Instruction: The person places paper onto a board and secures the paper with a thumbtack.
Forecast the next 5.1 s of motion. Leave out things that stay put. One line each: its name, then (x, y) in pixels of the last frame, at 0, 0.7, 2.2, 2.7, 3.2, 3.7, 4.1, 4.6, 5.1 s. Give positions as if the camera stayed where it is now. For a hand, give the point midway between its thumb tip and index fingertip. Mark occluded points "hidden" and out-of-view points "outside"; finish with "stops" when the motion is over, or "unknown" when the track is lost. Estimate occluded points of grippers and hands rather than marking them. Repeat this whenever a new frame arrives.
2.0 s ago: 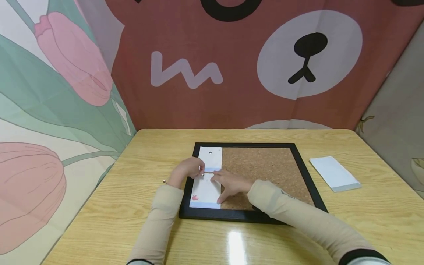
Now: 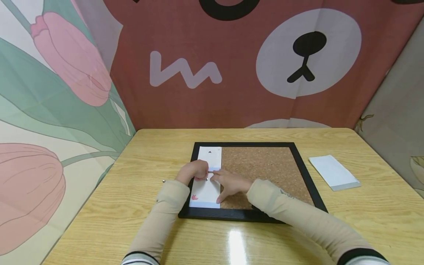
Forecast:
left hand: (205, 178) (205, 177) (206, 188) (206, 191) stops

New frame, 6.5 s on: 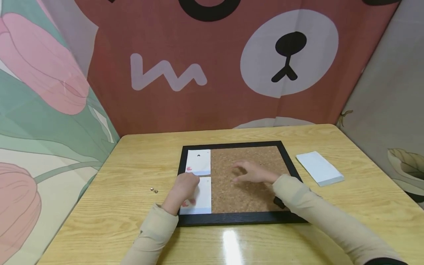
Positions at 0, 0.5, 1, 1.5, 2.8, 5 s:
pale blue note paper: (319, 168) (319, 168) (319, 168) (319, 168) (316, 169) (311, 160)
right hand: (234, 173) (249, 165) (259, 163) (276, 157) (315, 164) (324, 151)

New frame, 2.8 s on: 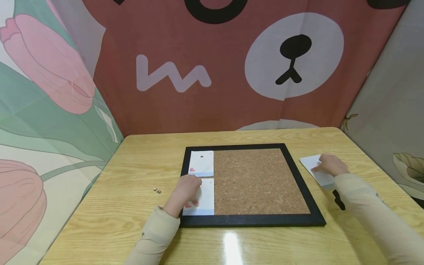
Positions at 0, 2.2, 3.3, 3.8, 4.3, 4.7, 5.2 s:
pale blue note paper: (321, 172) (315, 163) (278, 167) (273, 169) (266, 170) (262, 172) (254, 176)
right hand: (319, 167) (328, 154) (291, 156) (285, 156) (278, 156) (274, 158) (265, 161)

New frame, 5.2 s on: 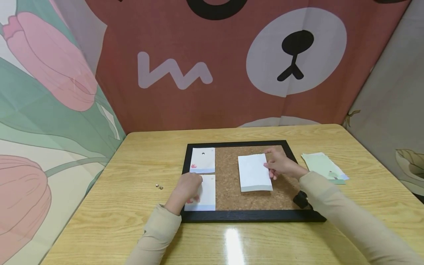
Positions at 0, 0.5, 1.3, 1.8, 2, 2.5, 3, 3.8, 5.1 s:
pale blue note paper: (254, 172) (249, 173) (237, 178) (235, 180) (233, 183) (231, 186) (231, 189) (230, 191) hidden
right hand: (266, 158) (262, 159) (250, 163) (247, 166) (245, 168) (243, 172) (242, 177) (241, 179) unknown

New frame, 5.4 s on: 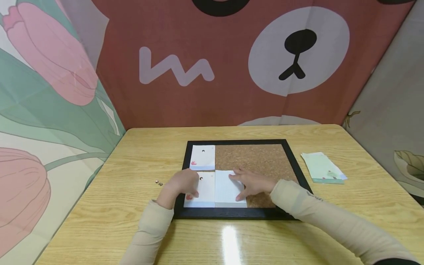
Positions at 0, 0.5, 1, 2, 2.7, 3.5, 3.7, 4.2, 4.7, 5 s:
left hand: (197, 195) (189, 180) (172, 178) (163, 182) (164, 181) (164, 179) (165, 178) (169, 176) (185, 174) (191, 172)

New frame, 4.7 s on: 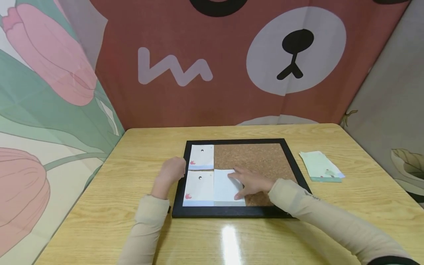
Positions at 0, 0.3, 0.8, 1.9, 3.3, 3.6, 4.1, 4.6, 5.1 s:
left hand: (184, 173) (190, 171) (197, 172) (225, 173) (230, 177) stops

